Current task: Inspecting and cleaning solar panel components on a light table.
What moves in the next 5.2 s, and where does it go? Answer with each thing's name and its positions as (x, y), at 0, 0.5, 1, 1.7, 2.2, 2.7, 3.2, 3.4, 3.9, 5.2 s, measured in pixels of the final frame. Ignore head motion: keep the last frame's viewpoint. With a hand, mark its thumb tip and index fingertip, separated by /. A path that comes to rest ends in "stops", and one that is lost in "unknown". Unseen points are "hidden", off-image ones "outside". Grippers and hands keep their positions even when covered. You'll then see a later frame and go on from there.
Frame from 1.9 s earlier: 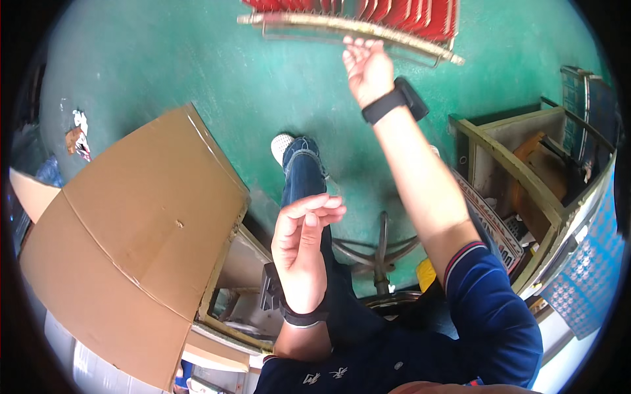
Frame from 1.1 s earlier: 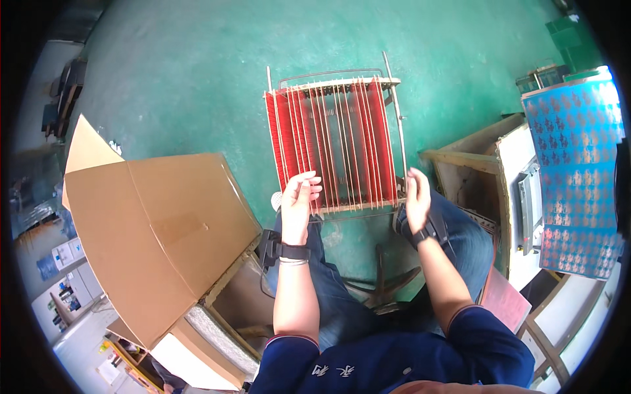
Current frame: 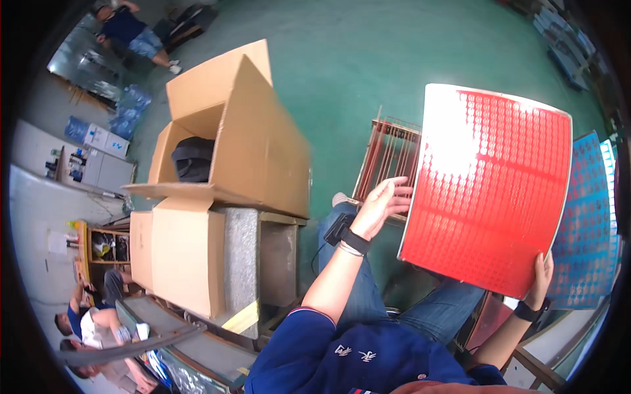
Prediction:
red patterned sheet: (488, 187) (450, 245) (449, 254) (454, 294) (457, 275) (457, 276) (450, 272) (442, 266) (491, 185) (425, 188)
left hand: (392, 183)/(405, 180) (380, 238)/(391, 216) (372, 242)/(384, 225) (377, 261)/(383, 254) (382, 268)/(395, 253) (385, 269)/(395, 255) (377, 259)/(384, 247) (374, 253)/(380, 241) (346, 245)/(350, 237) (336, 268)/(340, 262)
right hand: (541, 255)/(538, 240) (515, 274)/(508, 257) (510, 280)/(506, 263) (519, 277)/(522, 274) (520, 279)/(524, 263) (516, 285)/(521, 267) (510, 293)/(512, 269) (484, 305)/(482, 287) (485, 229)/(491, 219) (424, 204)/(430, 195)

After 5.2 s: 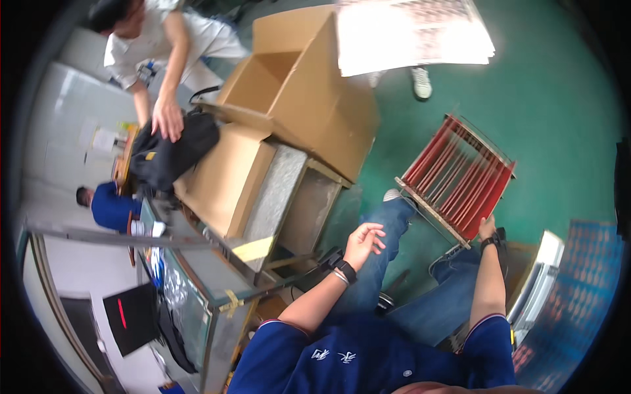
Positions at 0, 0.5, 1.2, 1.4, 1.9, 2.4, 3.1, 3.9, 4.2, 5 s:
red patterned sheet: (490, 202) (504, 212) (504, 212) (504, 212) hidden hidden hidden hidden hidden hidden
stack of shiny copper panels: hidden hidden (544, 54) (544, 54) (544, 54) (544, 54) (488, 103) (459, 176) (413, 234) (360, 226)
left hand: (374, 231)/(381, 227) (379, 237)/(387, 233) (378, 237)/(386, 237) (379, 236)/(387, 237) (381, 235)/(389, 236) (379, 232)/(387, 230) (379, 93)/(404, 88) (379, 210)/(385, 196) (345, 267)/(352, 263) (330, 248)/(334, 243)
right hand: (482, 218)/(491, 212) (481, 236)/(487, 223) (483, 225)/(493, 212) (489, 225)/(495, 212) (503, 220)/(502, 213) (551, 192)/(529, 158) (545, 212)/(545, 198) (546, 313)/(550, 298) (513, 336)/(523, 315) (464, 266)/(465, 255)

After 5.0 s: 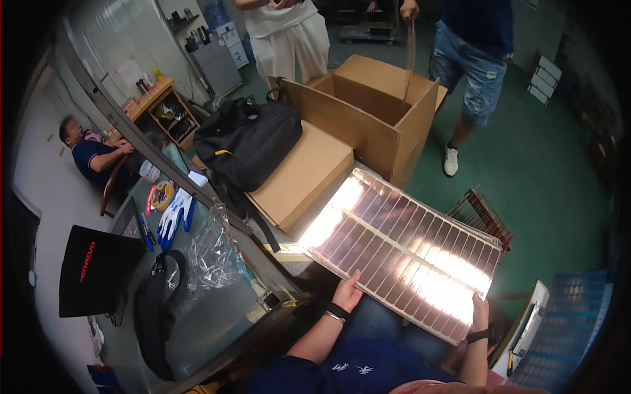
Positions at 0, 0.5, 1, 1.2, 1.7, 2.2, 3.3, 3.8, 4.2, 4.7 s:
left hand: (358, 273)/(361, 269) (354, 268)/(360, 266) (357, 273)/(365, 270) (360, 272)/(367, 271) (355, 275)/(361, 275) (359, 277)/(363, 277) (363, 251)/(363, 240) (360, 248)/(360, 237) (359, 244)/(359, 237) (343, 238)/(342, 229)
right hand: (477, 293)/(474, 288) (471, 293)/(467, 290) (474, 291)/(466, 290) (471, 291)/(466, 289) (466, 295)/(463, 294) (471, 294)/(466, 297) (477, 300)/(477, 293) stops

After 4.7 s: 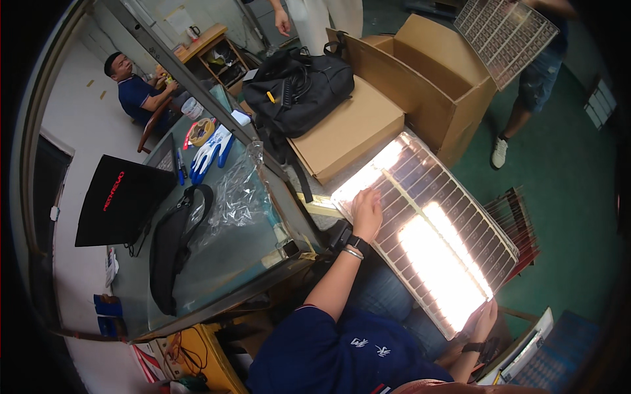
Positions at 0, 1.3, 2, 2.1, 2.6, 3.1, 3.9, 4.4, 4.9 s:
stack of shiny copper panels: (428, 225) (427, 228) (429, 226) (430, 227) hidden hidden (380, 179) stops
shiny copper panel: hidden hidden hidden hidden (441, 234) (453, 235) (476, 232) (480, 238) (475, 239)
left hand: (376, 203)/(377, 194) (363, 197)/(358, 182) (366, 200)/(362, 185) (367, 199)/(362, 183) (361, 185)/(356, 175) (363, 186)/(357, 179) (386, 184)/(391, 189) (395, 197)/(398, 202) (399, 198)/(403, 203)
right hand: (491, 301)/(491, 295) (492, 300)/(492, 296) (493, 301)/(494, 298) (493, 301)/(495, 298) (502, 299)/(503, 291) (504, 305)/(510, 296) (522, 324)/(525, 318) (527, 331)/(529, 324) (529, 328)/(531, 323)

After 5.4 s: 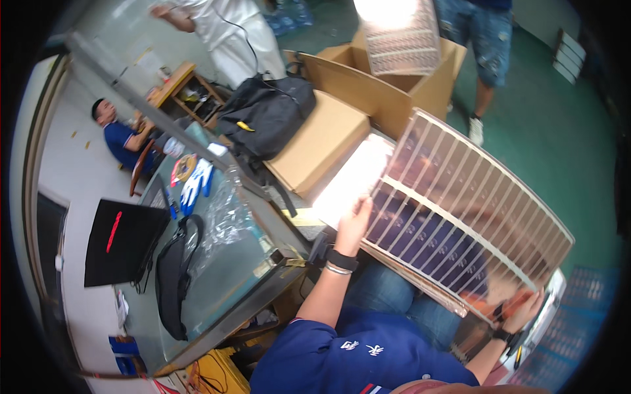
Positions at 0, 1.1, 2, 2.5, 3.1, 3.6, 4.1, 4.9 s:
shiny copper panel: (463, 219) (461, 229) (455, 227) (458, 232) (460, 235) (462, 236) (457, 236) (450, 238)
left hand: (369, 199)/(372, 201) (374, 206)/(375, 203) (375, 215)/(375, 209) (375, 214)/(375, 207) (373, 215)/(374, 211) (364, 207)/(369, 205) (361, 206)/(364, 208) (374, 195)/(372, 190)
right hand: (538, 293)/(539, 286) (529, 288)/(530, 282) (535, 283)/(535, 274) (534, 285)/(534, 278) (533, 290)/(534, 283) (533, 291)/(534, 283) (526, 289)/(527, 281) (527, 281)/(527, 272)

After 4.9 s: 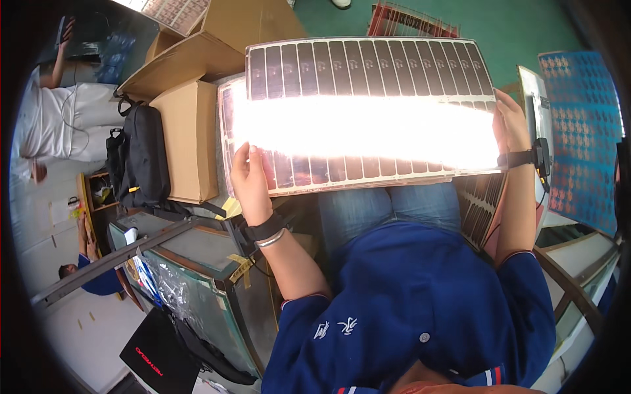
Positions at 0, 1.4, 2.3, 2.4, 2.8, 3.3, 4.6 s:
shiny copper panel: (370, 116) (361, 101) (367, 75) (358, 74) (394, 120) (403, 121) (408, 105)
left hand: (252, 147)/(250, 141) (236, 158)/(244, 154) (226, 158)/(225, 149) (225, 155)/(222, 146) (252, 150)/(245, 134) (260, 156)/(254, 138) (264, 157)/(267, 148)
right hand: (498, 101)/(491, 90) (499, 107)/(494, 92) (522, 97)/(519, 84) (534, 90)/(531, 77) (535, 93)/(510, 77) (536, 100)/(513, 84) (524, 127)/(515, 109)

